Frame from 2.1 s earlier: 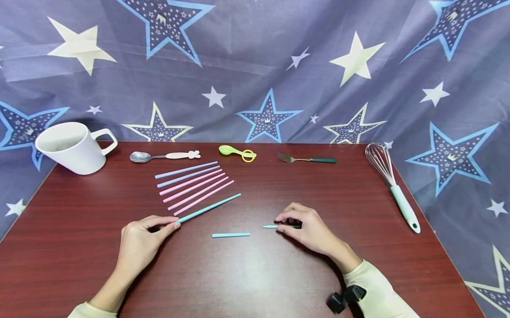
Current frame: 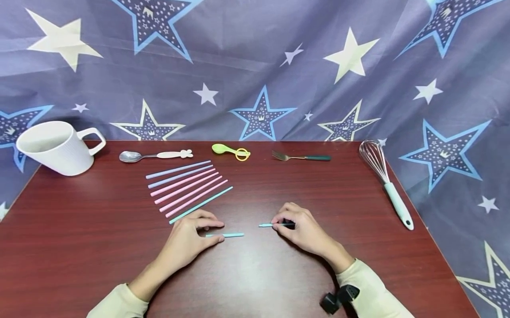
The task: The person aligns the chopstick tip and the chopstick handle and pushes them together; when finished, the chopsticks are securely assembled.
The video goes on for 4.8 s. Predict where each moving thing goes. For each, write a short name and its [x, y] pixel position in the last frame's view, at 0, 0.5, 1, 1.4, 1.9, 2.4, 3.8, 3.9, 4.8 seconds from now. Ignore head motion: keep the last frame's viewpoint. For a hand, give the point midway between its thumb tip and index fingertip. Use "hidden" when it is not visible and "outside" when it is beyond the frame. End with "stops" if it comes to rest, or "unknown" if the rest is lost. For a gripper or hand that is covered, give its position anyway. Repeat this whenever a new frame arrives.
teal chopstick handle: [225, 235] [225, 233] [220, 223] [221, 211] [226, 208] [228, 209] [228, 212] [228, 212] [231, 215]
teal chopstick tip: [271, 224] [272, 225] [274, 218] [270, 209] [265, 203] [261, 206] [259, 209] stops
left hand: [219, 231] [219, 232] [213, 223] [212, 212] [217, 209] [219, 210] [221, 213] stops
right hand: [266, 225] [268, 225] [270, 219] [267, 210] [261, 204] [258, 206] [256, 210] stops

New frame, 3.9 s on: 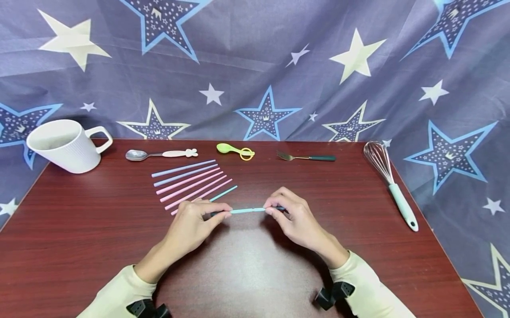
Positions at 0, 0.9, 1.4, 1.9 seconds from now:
teal chopstick handle: [233, 211] [236, 214] [214, 217] [198, 220]
teal chopstick tip: [264, 209] [262, 212] [248, 208] [232, 206]
left hand: [226, 212] [227, 215] [204, 219] [190, 223]
right hand: [261, 209] [258, 211] [254, 206] [243, 198]

